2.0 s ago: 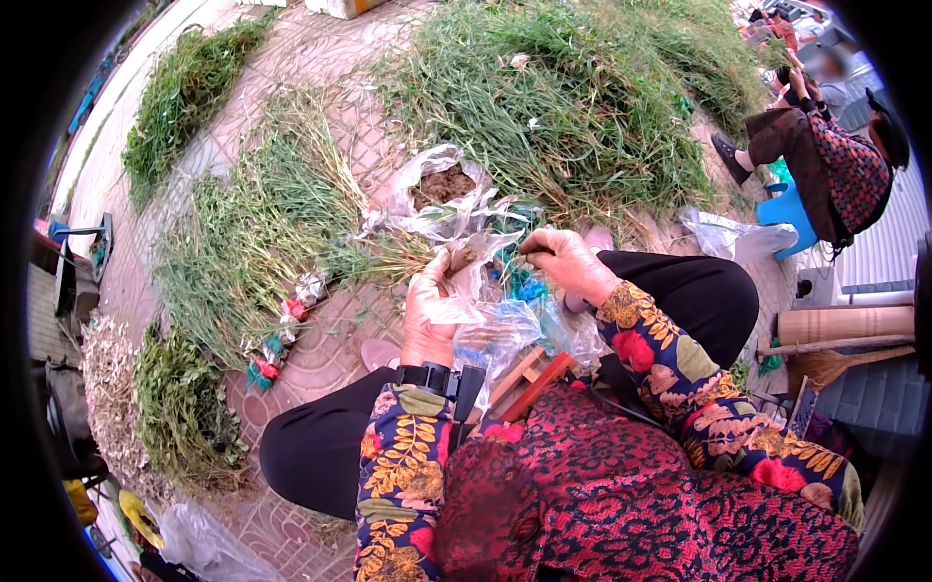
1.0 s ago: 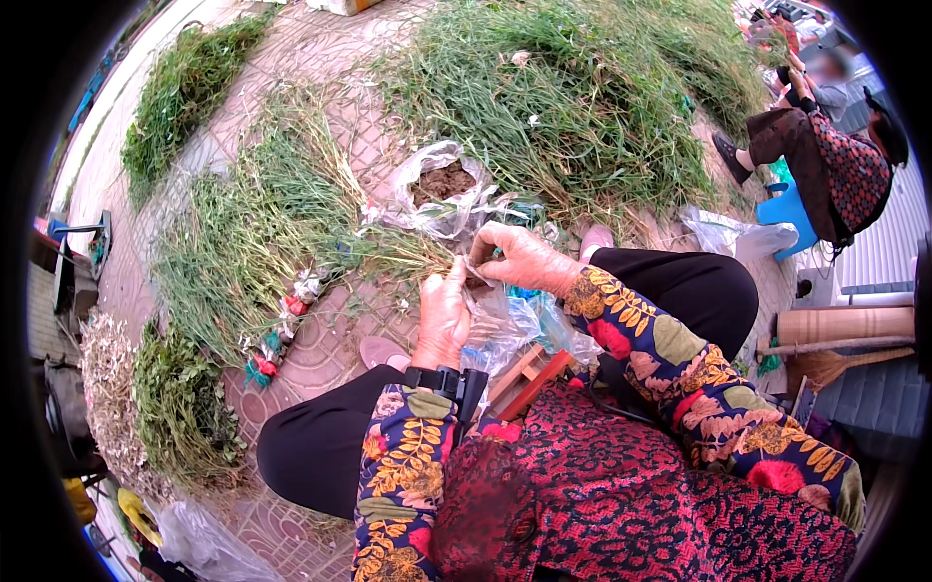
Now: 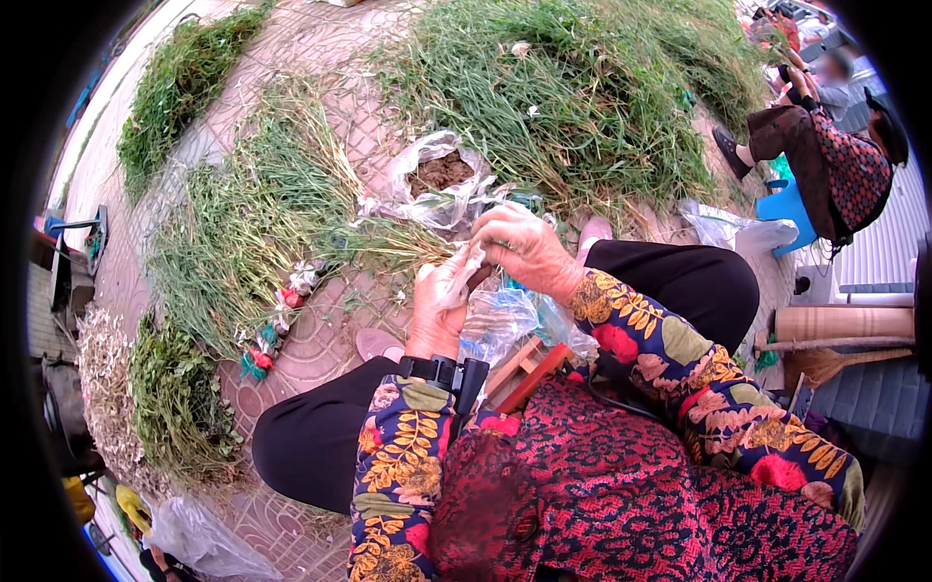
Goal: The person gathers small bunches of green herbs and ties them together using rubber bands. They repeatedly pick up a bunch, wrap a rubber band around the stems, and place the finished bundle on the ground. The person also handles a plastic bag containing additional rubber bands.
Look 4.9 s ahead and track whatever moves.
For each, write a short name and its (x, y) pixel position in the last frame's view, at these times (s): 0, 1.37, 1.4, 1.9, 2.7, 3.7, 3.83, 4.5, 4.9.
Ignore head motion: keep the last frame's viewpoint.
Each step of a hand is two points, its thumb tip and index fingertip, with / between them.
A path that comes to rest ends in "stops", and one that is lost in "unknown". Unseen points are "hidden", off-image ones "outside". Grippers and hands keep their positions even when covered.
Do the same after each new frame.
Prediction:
small clear plastic wrapper: (463, 271) (479, 257) (482, 255) (489, 252) (477, 258) stops
left hand: (464, 252)/(477, 241) (475, 262)/(480, 253) (476, 262)/(481, 252) (465, 250)/(480, 242) (451, 248)/(457, 248) (482, 263)/(479, 254) (478, 265)/(477, 260) (473, 274)/(471, 281) (464, 261)/(466, 262)
right hand: (487, 252)/(482, 246) (483, 233)/(481, 230) (482, 222)/(482, 220) (485, 226)/(483, 233) (477, 274)/(471, 279) (489, 251)/(483, 245) (492, 250)/(486, 242) (489, 259)/(487, 244) (488, 251)/(487, 241)

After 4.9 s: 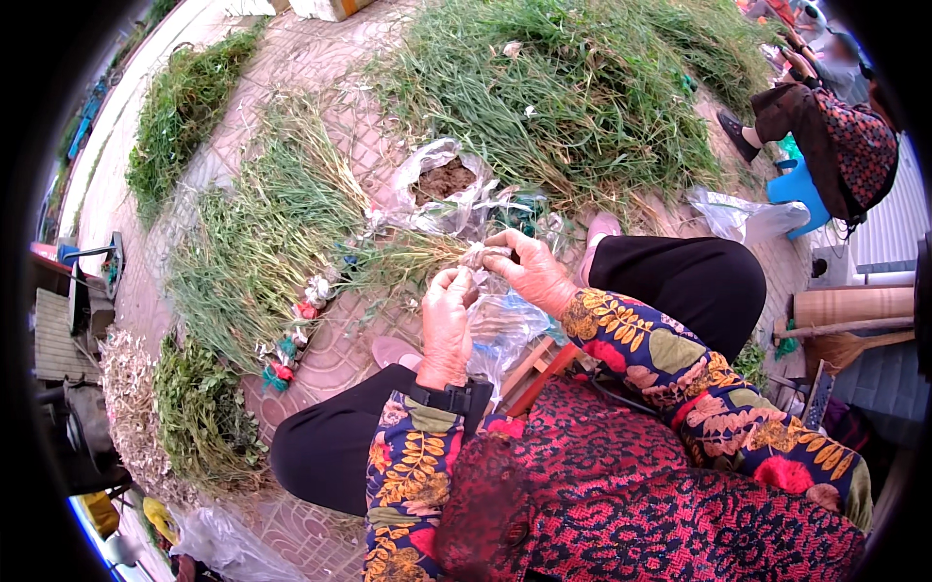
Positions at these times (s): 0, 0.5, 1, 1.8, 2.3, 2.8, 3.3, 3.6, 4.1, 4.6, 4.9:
bunch of green herbs with muddy roots: (418, 258) (409, 254) (389, 253) (400, 244) (409, 246) (410, 250) (378, 281) (383, 279) (392, 272) (400, 277) (403, 276)
small clear plastic wrapper: (478, 262) (462, 279) (448, 298) (475, 298) (482, 296) (489, 303) (451, 283) (449, 294) (464, 288) (471, 295) (470, 303)
left hand: (464, 270)/(467, 270) (423, 275)/(448, 262) (423, 281)/(436, 274) (451, 288)/(452, 275) (460, 289)/(462, 279) (467, 287)/(471, 282) (425, 278)/(427, 280) (433, 277)/(436, 278) (452, 282)/(453, 278) (455, 291)/(461, 286) (457, 291)/(462, 289)
right hand: (488, 259)/(487, 248) (475, 276)/(474, 256) (472, 314)/(458, 289) (473, 273)/(474, 266) (473, 270)/(475, 269) (471, 297)/(482, 302) (486, 307)/(484, 296) (484, 307)/(466, 295) (473, 276)/(477, 276) (472, 283)/(474, 287) (469, 291)/(473, 292)

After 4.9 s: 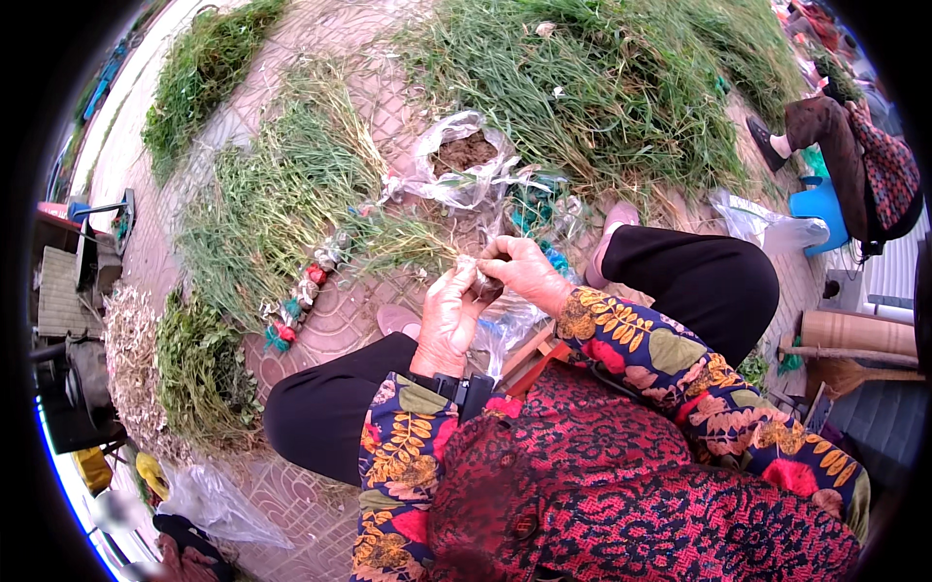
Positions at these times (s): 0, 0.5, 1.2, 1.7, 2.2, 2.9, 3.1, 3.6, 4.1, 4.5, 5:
bunch of green herbs with muddy roots: (414, 244) (415, 229) (399, 249) (389, 247) (379, 184) (410, 161) (415, 151) (408, 143) (383, 233) (403, 231) (398, 216)
small clear plastic wrapper: (479, 278) (479, 278) (470, 248) hidden hidden hidden hidden hidden hidden (447, 284) (449, 272)
left hand: (467, 264)/(473, 263) (466, 262)/(473, 253) (461, 236)/(474, 228) (472, 225)/(490, 219) (481, 260)/(464, 240) (460, 236)/(475, 249) (453, 234)/(472, 248) (468, 233)/(468, 219) (421, 263)/(443, 261) (409, 259)/(450, 258) (417, 256)/(442, 255)
right hand: (480, 266)/(484, 266) (481, 249)/(479, 248) (469, 242)/(460, 233) (451, 215)/(448, 204) (424, 171)/(421, 188) (430, 171)/(452, 188) (441, 168)/(458, 182) (427, 166)/(442, 182) (448, 236)/(446, 239) (444, 278)/(449, 265) (455, 258)/(458, 263)

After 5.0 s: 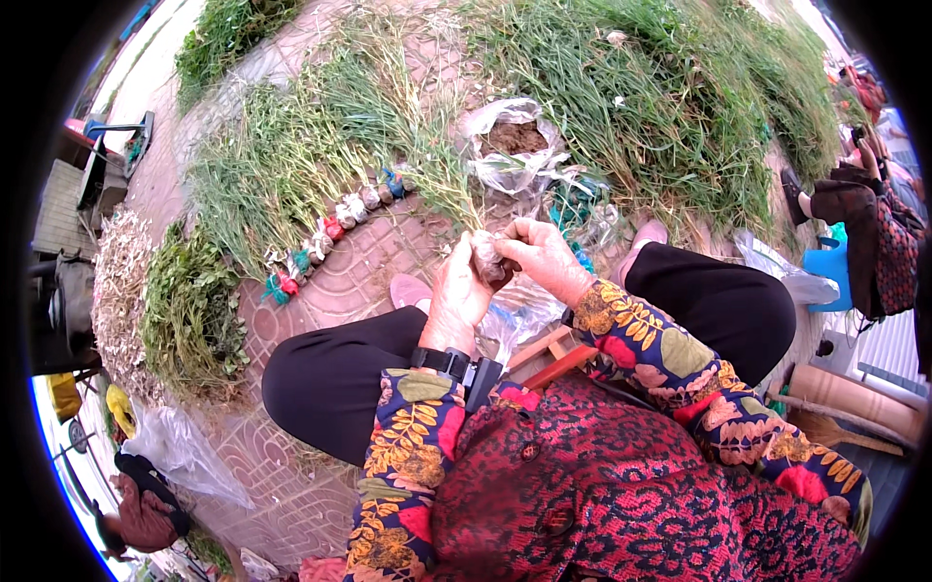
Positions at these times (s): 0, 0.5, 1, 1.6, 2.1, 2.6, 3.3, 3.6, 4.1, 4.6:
bunch of green herbs with muddy roots: (449, 189) (455, 214) (456, 199) (441, 201) (460, 207) (434, 197) stops
small clear plastic wrapper: (489, 258) hidden hidden hidden (480, 275) (456, 262) stops
thin plastic tie strip: hidden hidden hidden hidden hidden (528, 229) (517, 235) (525, 230) (577, 173) (553, 259)
left hand: (459, 235)/(485, 238) (496, 236)/(510, 248) (501, 230)/(510, 235) (493, 252)/(502, 260) (481, 261)/(484, 256) (448, 251)/(449, 247) (460, 255)/(462, 252) (456, 253)/(458, 250) (442, 246)/(450, 245) (446, 246)/(452, 244)
right hand: (500, 245)/(501, 251) (507, 241)/(507, 243) (511, 239)/(512, 243) (500, 252)/(506, 253) (492, 267)/(492, 266) (533, 237)/(532, 236) (516, 244)/(518, 244) (528, 227)/(529, 231) (596, 169)/(589, 169) (551, 256)/(556, 266)

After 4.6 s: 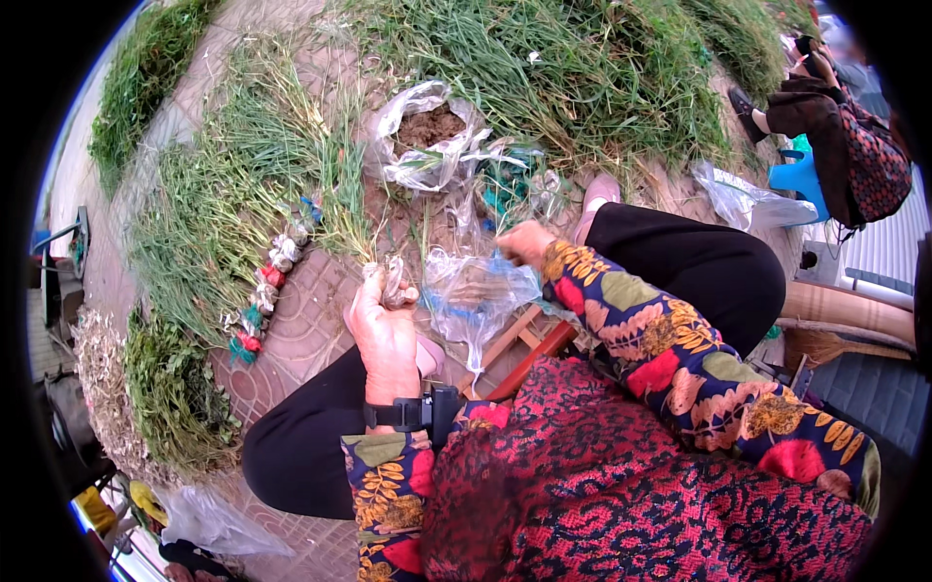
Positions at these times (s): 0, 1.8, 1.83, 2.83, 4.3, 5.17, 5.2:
bunch of green herbs with muddy roots: (349, 223) (349, 220) (348, 218) (361, 218) (358, 204) (368, 209) (362, 213)
small clear plastic wrapper: (395, 285) (395, 283) (395, 283) (414, 283) (417, 279) stops
thin plastic tie strip: (497, 242) (431, 222) (434, 214) (417, 247) hidden (432, 246) (430, 248)
left hand: (373, 274)/(379, 268) (376, 270)/(380, 262) (374, 271)/(377, 263) (395, 267)/(403, 261) (409, 274)/(416, 262) stops
right hand: (493, 239)/(502, 248) (447, 186)/(443, 190) (455, 170)/(448, 177) (422, 240)/(424, 237) (419, 263)/(433, 269) (444, 246)/(447, 257) (446, 241)/(447, 252)

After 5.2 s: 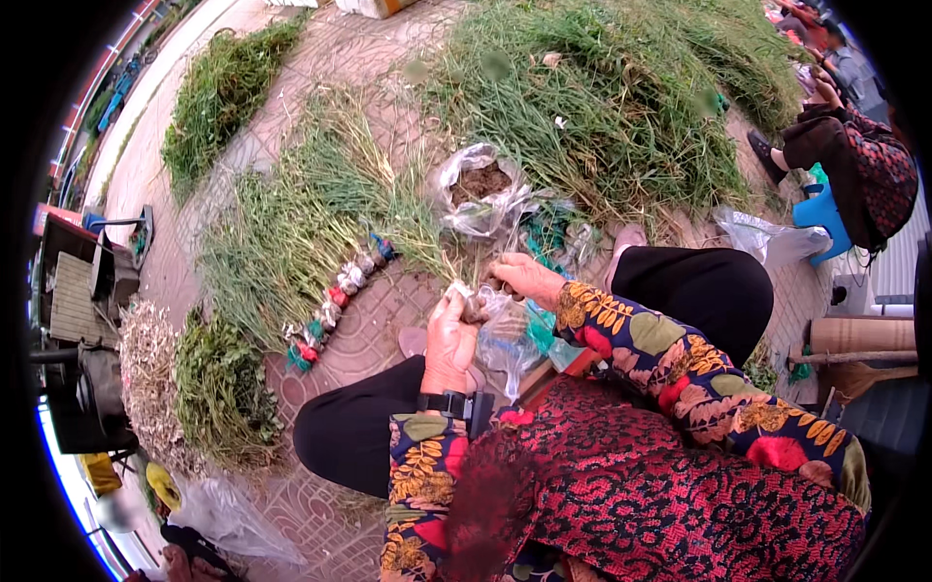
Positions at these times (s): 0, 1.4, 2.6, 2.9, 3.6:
bunch of green herbs with muddy roots: (424, 244) (449, 240) (447, 241) (446, 242) (441, 245)
small clear plastic wrapper: (467, 301) (486, 303) (468, 301) stops
left hand: (456, 295)/(467, 289) (479, 294)/(489, 287) (478, 297)/(468, 295) (480, 303)/(470, 297) (469, 292)/(469, 292)
right hand: (491, 273)/(492, 283) (494, 293)/(489, 290) (487, 287)/(484, 283) (483, 291)/(473, 290) (497, 297)/(496, 288)

